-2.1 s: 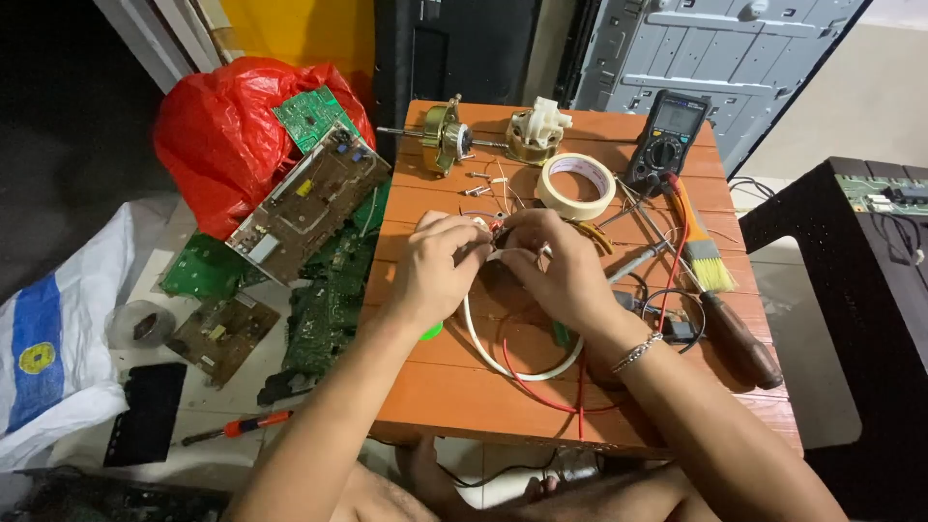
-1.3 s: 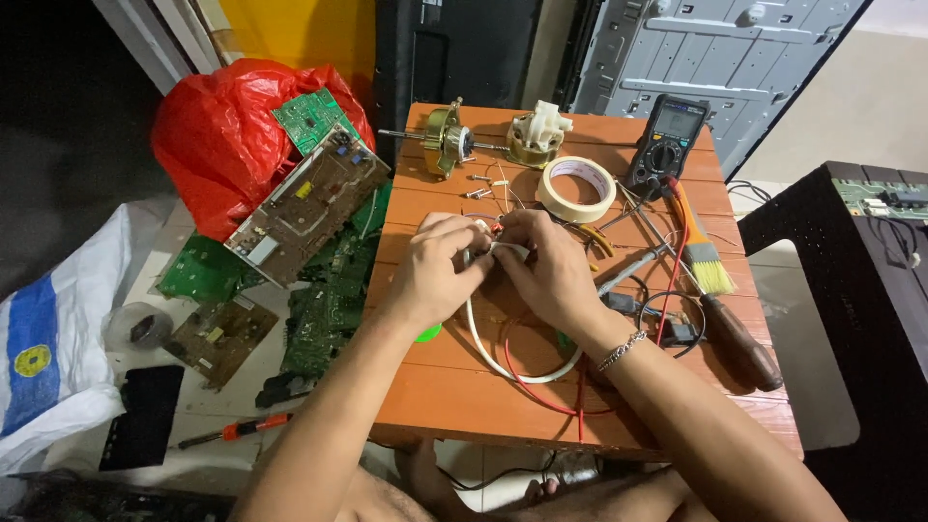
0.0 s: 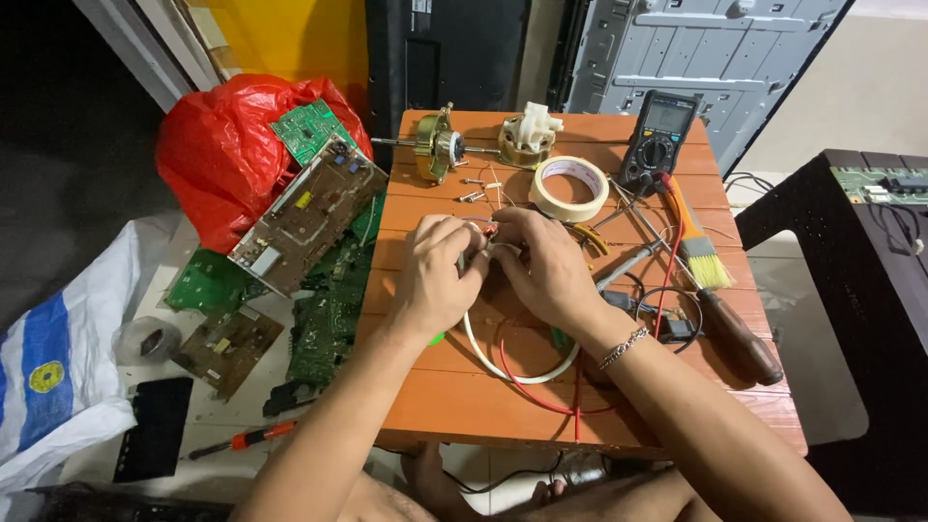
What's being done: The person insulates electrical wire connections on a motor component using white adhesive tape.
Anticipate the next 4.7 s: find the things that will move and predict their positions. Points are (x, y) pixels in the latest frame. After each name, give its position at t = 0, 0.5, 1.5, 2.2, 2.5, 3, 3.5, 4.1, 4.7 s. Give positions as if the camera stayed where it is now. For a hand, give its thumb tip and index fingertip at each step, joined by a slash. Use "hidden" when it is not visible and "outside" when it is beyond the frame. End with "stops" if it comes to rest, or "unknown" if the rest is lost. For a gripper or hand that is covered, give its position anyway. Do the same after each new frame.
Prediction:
left hand: (491, 251)/(483, 252) (487, 249)/(480, 247) (485, 257)/(483, 255) (479, 254)/(489, 255) (482, 255)/(477, 215) (493, 259)/(479, 260) (497, 266)/(496, 261) (495, 255)/(495, 236) (493, 259)/(492, 252)
right hand: (498, 251)/(496, 211) (498, 251)/(495, 214) (496, 264)/(505, 258) (489, 256)/(501, 247) (490, 256)/(500, 249) (488, 256)/(502, 250) (498, 254)/(501, 255) (506, 250)/(513, 250) (510, 252)/(517, 253)

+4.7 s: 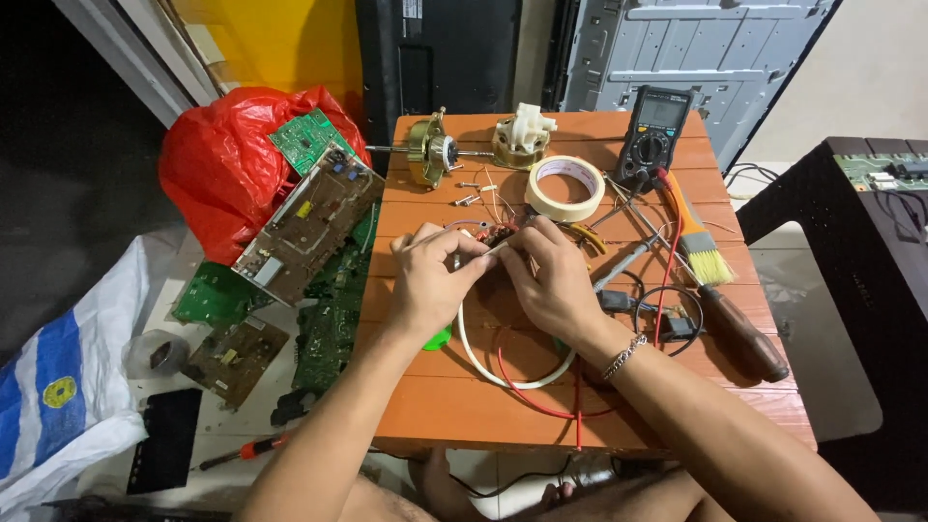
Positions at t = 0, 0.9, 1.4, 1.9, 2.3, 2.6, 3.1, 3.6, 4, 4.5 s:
left hand: (488, 261)/(486, 254) (486, 255)/(476, 233) (484, 250)/(486, 248) (481, 258)/(479, 254) (475, 261)/(490, 256) (477, 262)/(483, 223) (488, 259)/(478, 258) (492, 268)/(490, 263) (484, 263)/(486, 249) (486, 252)/(484, 256)
right hand: (503, 253)/(511, 254) (496, 249)/(500, 243) (498, 248)/(499, 239) (491, 262)/(495, 257) (487, 260)/(497, 254) (487, 261)/(494, 257) (491, 258)/(500, 254) (496, 265)/(494, 255) (499, 254)/(494, 254) (494, 249)/(494, 244)

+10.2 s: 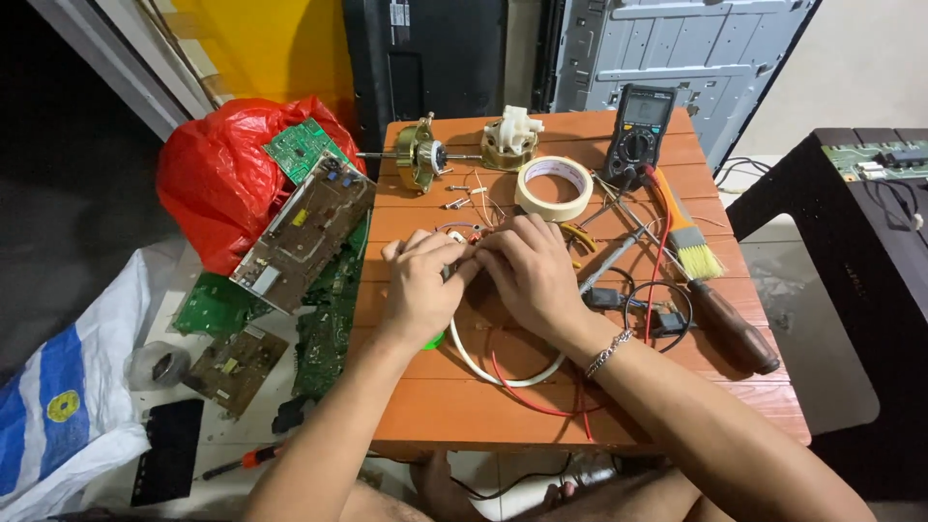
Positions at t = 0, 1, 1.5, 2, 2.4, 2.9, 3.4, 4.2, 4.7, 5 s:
roll of white masking tape: (554, 188) (554, 171) (568, 165) (528, 196) (536, 194) (516, 169) (520, 168) (514, 175) (524, 188) (513, 188)
copper-wound motor stator with lead wires: (476, 258) (495, 261) (501, 261) (515, 266) stops
left hand: (479, 261)/(479, 258) (477, 247)/(467, 219) (482, 253)/(481, 249) (511, 191)/(504, 125) (536, 232)/(524, 217) (528, 212)/(524, 192) (524, 215)/(528, 200) (526, 215)/(527, 200) (528, 219)/(536, 204) (534, 215)/(524, 198)
right hand: (476, 249)/(484, 245) (551, 205)/(561, 187) (577, 187)/(583, 170) (546, 208)/(542, 165) (566, 199)/(566, 139) (545, 196)/(556, 162) (533, 209)/(566, 165) (550, 188)/(567, 155) (579, 183)/(575, 188) (576, 197)/(573, 203)

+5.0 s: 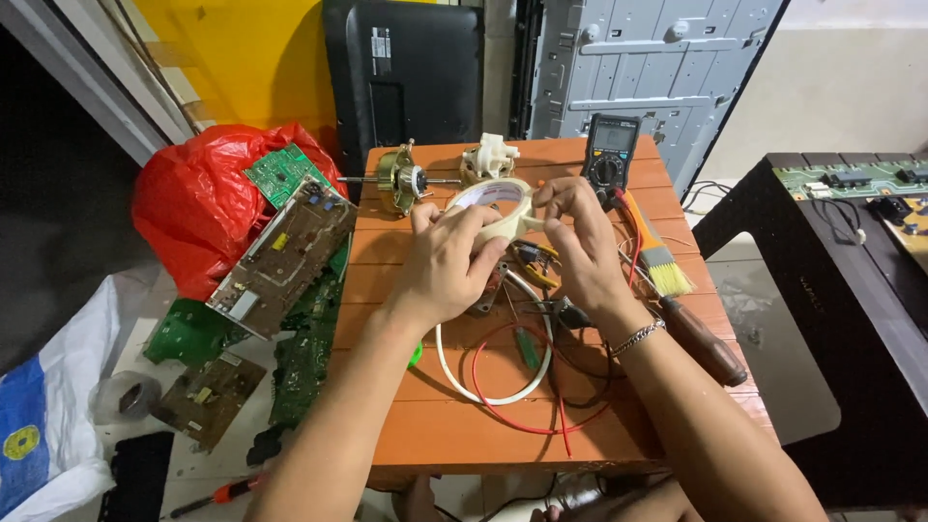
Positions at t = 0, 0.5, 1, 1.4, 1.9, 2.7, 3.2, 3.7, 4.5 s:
roll of white masking tape: (490, 213) (465, 203) (463, 201) (444, 180) (535, 213) (525, 212) stops
copper-wound motor stator with lead wires: (489, 289) (489, 289) (489, 289) (489, 289) (489, 289) (459, 285) (455, 286) (471, 283) (476, 280)
small strip of white tape: (534, 223) (506, 229) (508, 235) (543, 212) (588, 182) (505, 250) (459, 288) (534, 219) (562, 203)
left hand: (511, 238)/(502, 222) (499, 231)/(485, 227) (505, 227)/(490, 234) (439, 181)/(438, 197) (541, 220)/(543, 213) (444, 267)/(440, 254) (455, 291)/(449, 282) (458, 280)/(451, 278) (418, 239)/(416, 222)
right hand: (551, 221)/(548, 227) (513, 232)/(539, 211) (511, 232)/(517, 225) (581, 215)/(584, 228) (600, 184)/(601, 182) (458, 275)/(462, 250) (465, 287)/(471, 279) (539, 213)/(547, 172) (556, 213)/(564, 196)

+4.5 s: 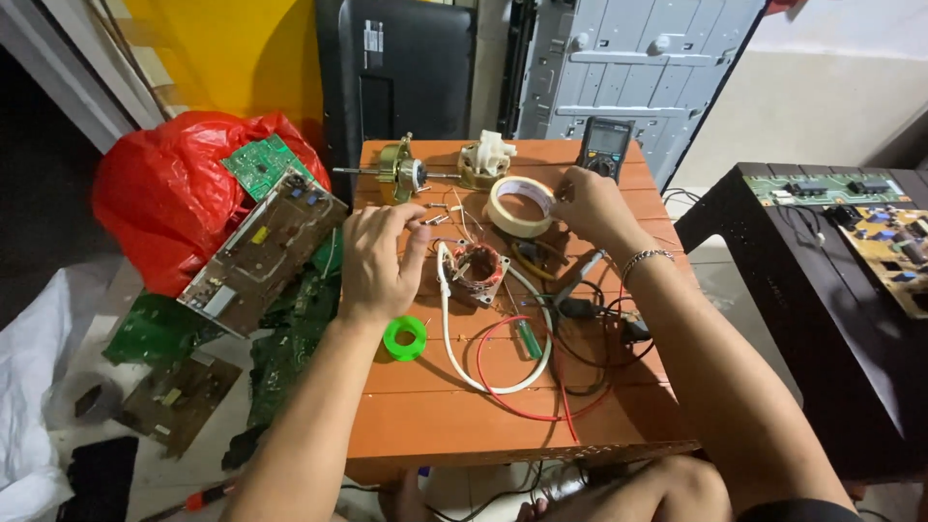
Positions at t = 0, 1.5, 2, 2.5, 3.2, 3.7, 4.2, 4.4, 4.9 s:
grey soldering iron: (581, 271) (581, 271) (569, 282) (628, 257) (590, 276) (581, 271) (604, 286) (551, 320) (517, 325)
left hand: (430, 228)/(425, 213) (374, 220)/(387, 215) (365, 222)/(385, 221) (415, 229)/(405, 206) (475, 289)/(473, 228) (477, 292)/(477, 231) (480, 297)/(480, 250) (480, 302)/(480, 256) (484, 297)/(473, 273)
right hand: (551, 212)/(558, 196) (588, 243)/(592, 241) (602, 268)/(586, 256) (587, 242)/(580, 226) (538, 287)/(531, 279) (521, 281)/(516, 277) (545, 268)/(527, 268) (517, 292)/(531, 294) (501, 286)/(512, 292)

